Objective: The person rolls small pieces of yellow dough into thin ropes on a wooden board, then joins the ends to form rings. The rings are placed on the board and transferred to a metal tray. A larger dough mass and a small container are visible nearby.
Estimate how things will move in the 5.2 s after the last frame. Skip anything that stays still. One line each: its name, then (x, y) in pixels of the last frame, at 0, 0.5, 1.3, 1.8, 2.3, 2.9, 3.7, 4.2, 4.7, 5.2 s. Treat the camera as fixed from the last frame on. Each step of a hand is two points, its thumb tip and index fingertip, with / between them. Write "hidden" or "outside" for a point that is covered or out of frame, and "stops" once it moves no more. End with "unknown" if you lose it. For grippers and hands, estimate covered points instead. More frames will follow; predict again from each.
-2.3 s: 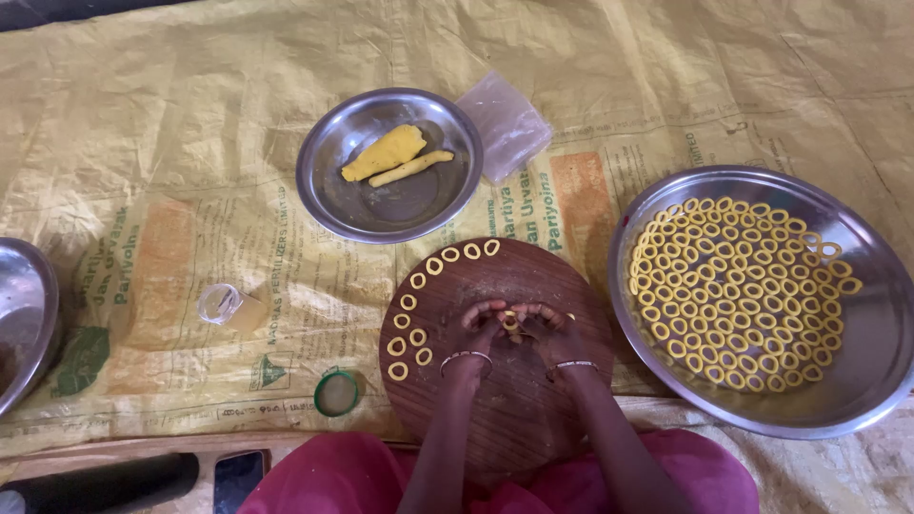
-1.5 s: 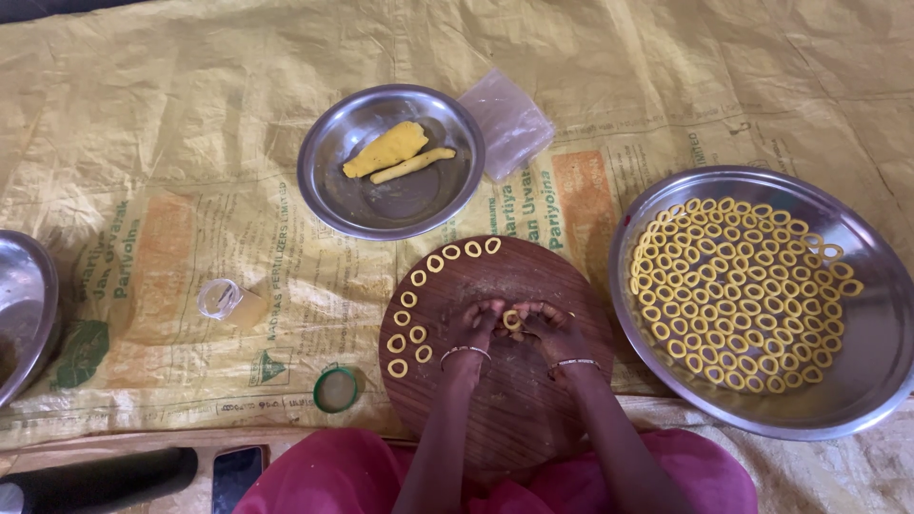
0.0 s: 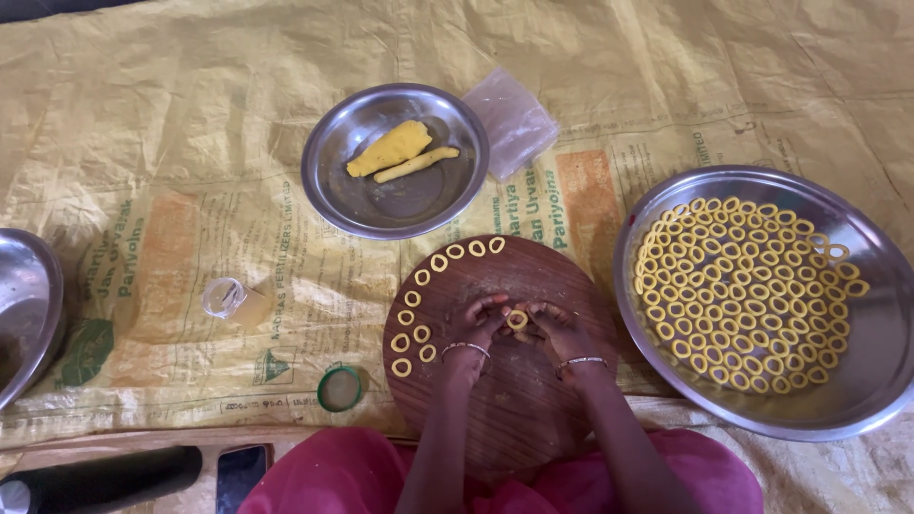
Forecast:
small yellow dough ring: (517, 320) (517, 319) (464, 317) (432, 316) stops
thin yellow dough rope: (524, 336) (525, 335) (529, 336) (530, 335) (528, 333) (536, 330) (536, 333) (536, 335) (541, 331) (549, 337)
left hand: (506, 309)/(506, 299) (514, 315)/(509, 301) (479, 303)/(471, 291) (429, 309)/(429, 308) (425, 305)/(427, 304) (424, 306)/(423, 293) (443, 441)/(440, 424) (447, 453)/(442, 429) (460, 452)/(455, 420) (494, 430)/(484, 368)
right hand: (533, 307)/(520, 309) (532, 309)/(519, 308) (537, 314)/(527, 311) (539, 316)/(528, 312) (538, 314)/(528, 311) (554, 308)/(543, 304) (556, 319)/(545, 314) (558, 319)/(548, 314) (559, 335)/(552, 311) (573, 344)/(561, 323)

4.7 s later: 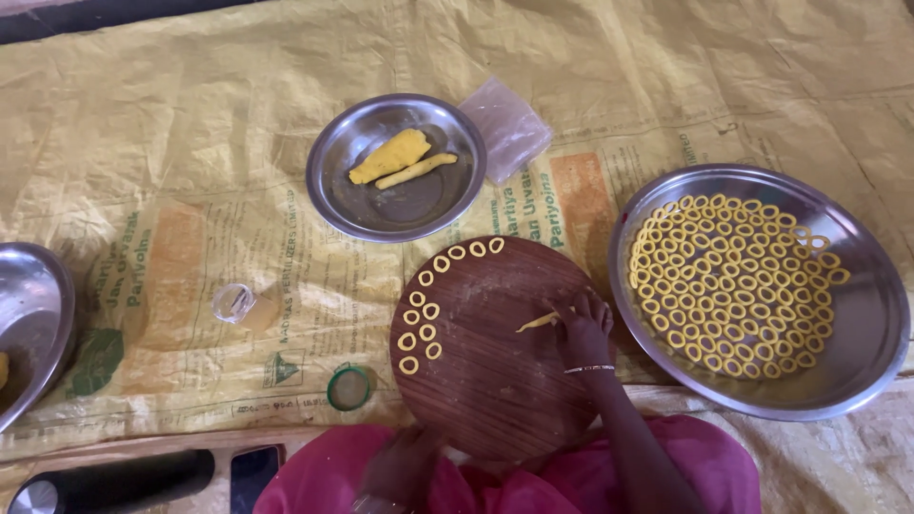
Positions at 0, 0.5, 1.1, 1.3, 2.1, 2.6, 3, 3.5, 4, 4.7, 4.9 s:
thin yellow dough rope: (540, 321) (548, 326) (516, 340) (511, 342) (524, 339) (519, 326) (530, 326) (529, 343) (526, 335) (521, 324) (526, 283)
left hand: (465, 442)/(459, 411) (497, 421)/(485, 361) (515, 416)/(484, 355) (520, 413)/(482, 355) (528, 419)/(490, 356) stops
right hand: (558, 325)/(550, 302) (571, 333)/(559, 312) (537, 349)/(520, 325) (518, 356)/(517, 326) (513, 381)/(507, 340) (513, 354)/(497, 321) (549, 322)/(540, 301) (528, 364)/(534, 328) (508, 261)/(528, 225) (519, 345)/(527, 304) (526, 272)/(544, 238)

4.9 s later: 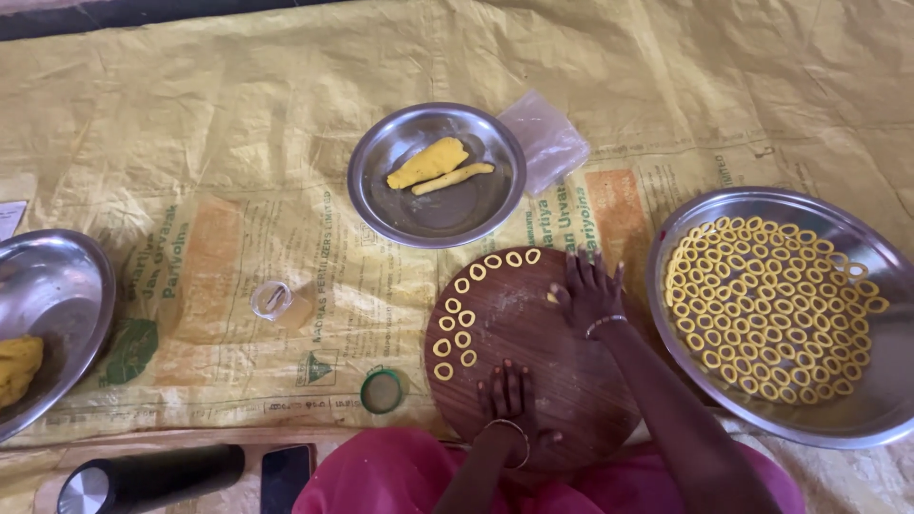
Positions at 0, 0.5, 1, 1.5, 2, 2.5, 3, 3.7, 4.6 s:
thin yellow dough rope: (554, 297) (558, 352) (588, 330) (561, 343) (565, 305) (558, 341) (563, 340) (574, 340) (574, 327)
left hand: (560, 435)/(522, 367) (559, 430)/(521, 363) (562, 432)/(523, 363) (561, 432)/(521, 364) (563, 432)/(524, 363) (563, 432)/(524, 363) (563, 431)/(524, 362) (572, 376)/(545, 327) (577, 348)/(544, 302)
right hand: (555, 287)/(573, 254) (565, 368)/(568, 327) (590, 324)/(587, 309) (563, 364)/(560, 322) (521, 332)/(523, 294) (571, 355)/(560, 324) (578, 355)/(572, 324) (604, 332)/(602, 313) (601, 317)/(603, 297)

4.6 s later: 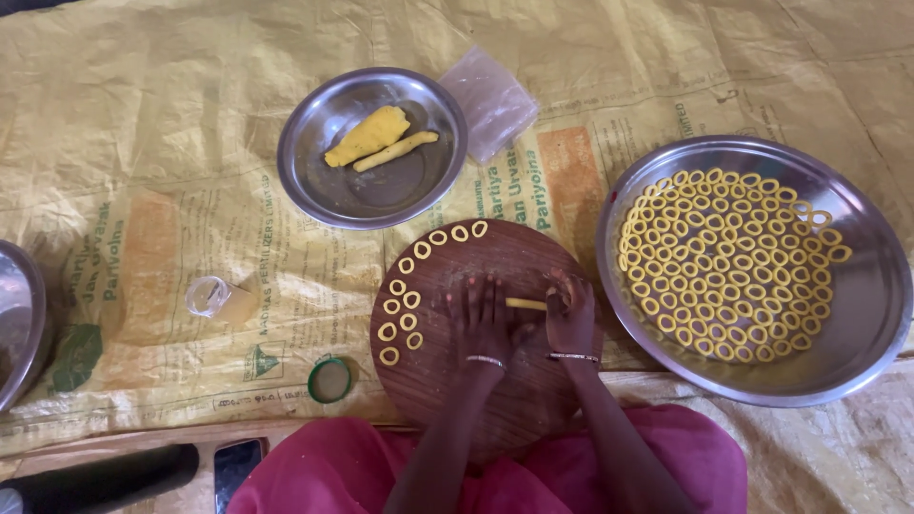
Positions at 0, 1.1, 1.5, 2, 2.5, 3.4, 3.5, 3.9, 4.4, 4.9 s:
thin yellow dough rope: (526, 304) (521, 314) (514, 329) (511, 324) (508, 322) (494, 315) (494, 314) (503, 305) (504, 308) (502, 320)
left hand: (531, 325)/(496, 280) (523, 344)/(497, 293) (484, 343)/(484, 314) (474, 326)/(477, 314) (472, 325)/(471, 315) (465, 326)/(459, 302) (467, 331)/(455, 299) (509, 326)/(473, 281) (510, 334)/(475, 287) (513, 362)/(479, 312)
right hand: (552, 293)/(554, 271) (543, 300)/(541, 281) (535, 344)/(526, 315) (535, 327)/(532, 307) (525, 318)/(523, 303) (524, 316)/(516, 304) (526, 314)/(518, 301) (523, 318)/(516, 300) (524, 310)/(524, 291) (524, 308)/(524, 289)

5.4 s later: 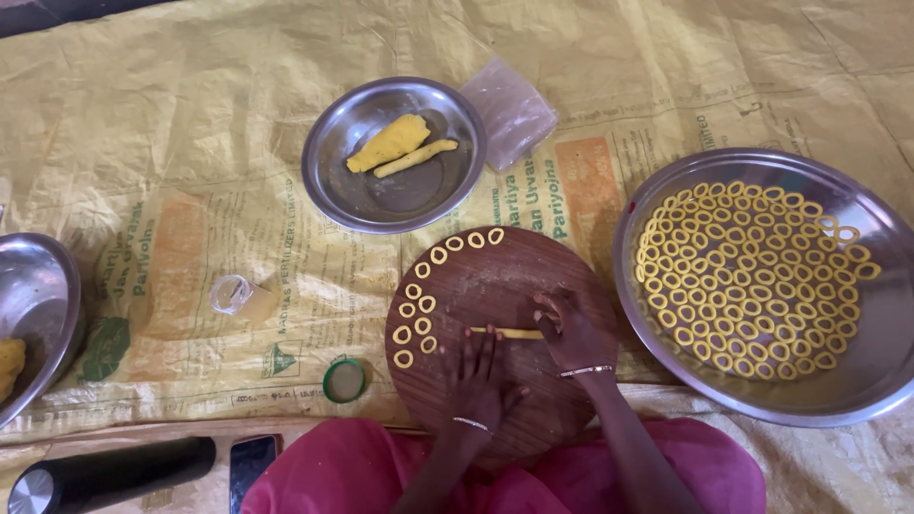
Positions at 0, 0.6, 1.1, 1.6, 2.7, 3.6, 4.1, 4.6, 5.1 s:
thin yellow dough rope: (514, 333) (515, 333) (523, 320) (529, 315) (521, 325) (524, 320) (528, 324) stops
left hand: (527, 383)/(497, 329) (533, 386)/(502, 330) (538, 359)/(509, 310) (541, 344)/(509, 297) (548, 367)/(522, 315) (555, 362)/(529, 308) (556, 364)/(533, 309) (506, 364)/(485, 338) (490, 336)/(488, 314)
right hand: (537, 317)/(539, 298) (538, 316)/(541, 297) (549, 312)/(552, 292) (548, 314)/(552, 293) (547, 314)/(552, 292) (552, 310)/(556, 290) (550, 309)/(555, 289) (555, 314)/(556, 296) (554, 345)/(556, 330)

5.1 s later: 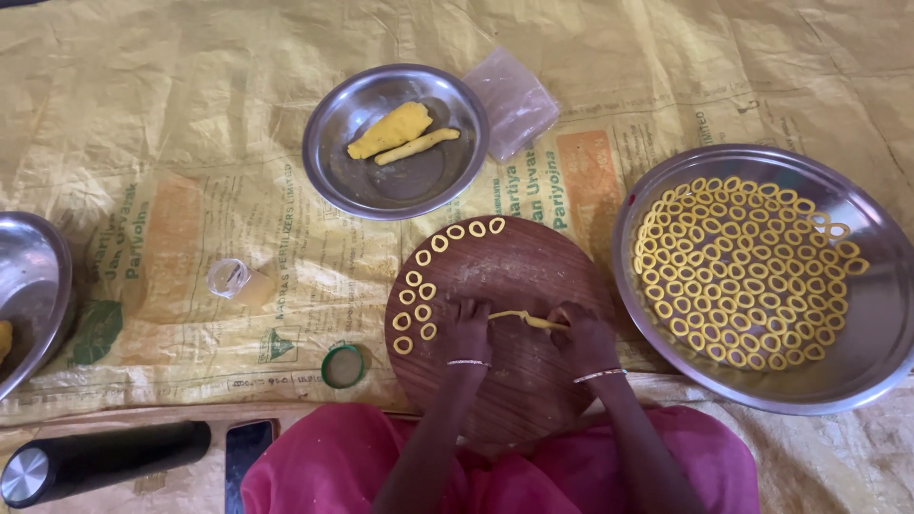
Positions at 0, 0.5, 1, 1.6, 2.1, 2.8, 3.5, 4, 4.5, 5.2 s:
thin yellow dough rope: (527, 317) (532, 313) (553, 308) (563, 298) (539, 309) (550, 294) (560, 304) (546, 318) (549, 329) (549, 345)
left hand: (490, 324)/(488, 302) (489, 328)/(484, 318) (488, 353)/(475, 324) (505, 324)/(500, 310) (524, 306)/(519, 292) (495, 339)/(482, 309) (498, 365)/(475, 321) (503, 366)/(479, 320) (517, 376)/(488, 326) (527, 383)/(496, 329)
right hand: (553, 332)/(555, 317) (551, 314)/(551, 299) (550, 310)/(550, 290) (563, 293)/(562, 282) (548, 312)/(543, 288) (548, 302)/(548, 283) (543, 306)/(548, 298) (547, 298)/(541, 294) (552, 351)/(553, 313) (553, 375)/(558, 335)

